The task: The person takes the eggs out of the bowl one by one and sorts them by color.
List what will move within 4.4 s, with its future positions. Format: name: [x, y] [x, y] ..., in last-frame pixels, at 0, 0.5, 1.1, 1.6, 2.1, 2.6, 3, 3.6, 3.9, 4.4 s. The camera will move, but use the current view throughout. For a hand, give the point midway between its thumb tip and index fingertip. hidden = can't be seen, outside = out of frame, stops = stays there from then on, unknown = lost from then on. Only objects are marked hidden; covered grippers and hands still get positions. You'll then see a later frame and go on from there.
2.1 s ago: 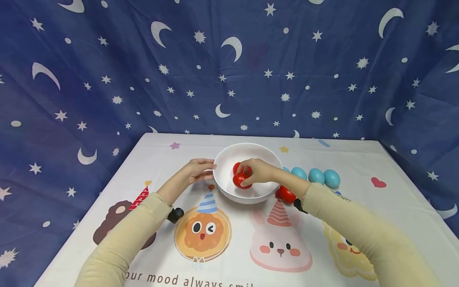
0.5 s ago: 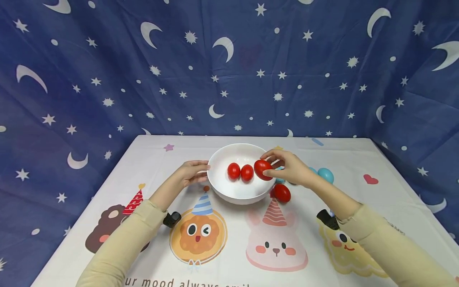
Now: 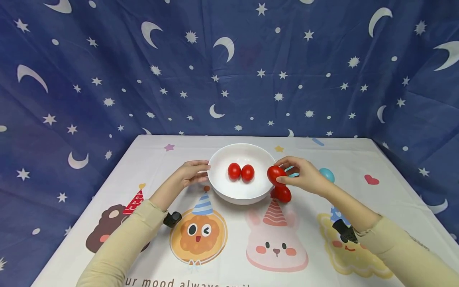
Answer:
red egg: [277, 175] [291, 182] [301, 186] [300, 190] [300, 193] stops
right hand: [276, 173] [290, 179] [298, 183] [296, 188] [295, 190] [297, 188] [297, 186] [293, 177] [286, 170] [275, 164]

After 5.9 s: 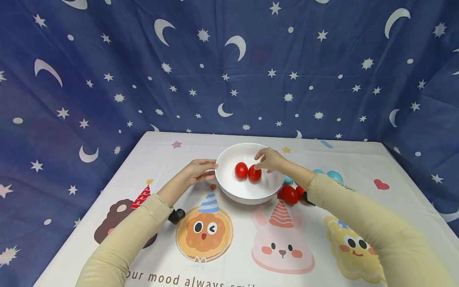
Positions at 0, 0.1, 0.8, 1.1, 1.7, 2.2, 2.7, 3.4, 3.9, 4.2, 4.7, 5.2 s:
red egg: [255, 173] [255, 173] [255, 173] [255, 173] [256, 171] [256, 169] [254, 166] [260, 167] [274, 172] [281, 173] [297, 175] [312, 179]
right hand: [254, 164] [253, 165] [252, 169] [252, 169] [251, 167] [252, 165] [251, 163] [257, 163] [271, 167] [277, 169] [294, 172] [310, 175]

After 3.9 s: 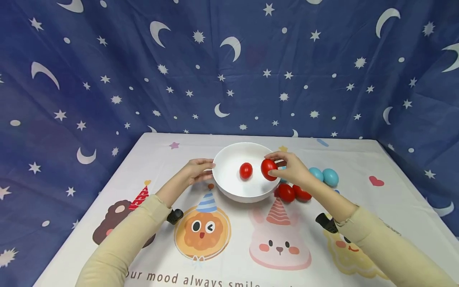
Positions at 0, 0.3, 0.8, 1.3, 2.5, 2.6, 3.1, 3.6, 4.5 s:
red egg: [270, 170] [277, 172] [293, 173] [307, 177] [321, 191] stops
right hand: [267, 165] [273, 167] [290, 170] [305, 173] [316, 189] [316, 190] [314, 193] [313, 193] [312, 182]

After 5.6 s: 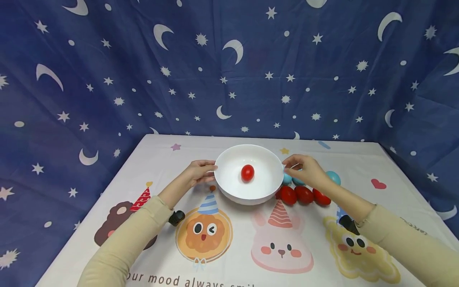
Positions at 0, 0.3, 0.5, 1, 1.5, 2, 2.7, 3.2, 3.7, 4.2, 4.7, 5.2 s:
red egg: [247, 172] [247, 172] [247, 172] [247, 172] [247, 172] [247, 173] [248, 178] [247, 174] [247, 171] [252, 169] [264, 170] [285, 173]
right hand: [283, 168] [271, 165] [263, 165] [251, 158] [244, 163] [242, 171] [242, 176] [241, 171] [241, 168] [247, 165] [260, 166] [281, 169]

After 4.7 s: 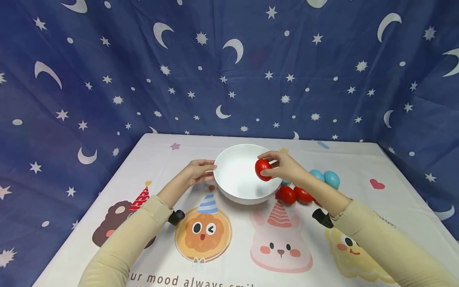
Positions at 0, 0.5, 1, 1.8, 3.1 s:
red egg: [264, 170] [285, 172] [309, 176] [333, 185] [337, 198]
right hand: [260, 165] [281, 169] [304, 173] [329, 182] [333, 195]

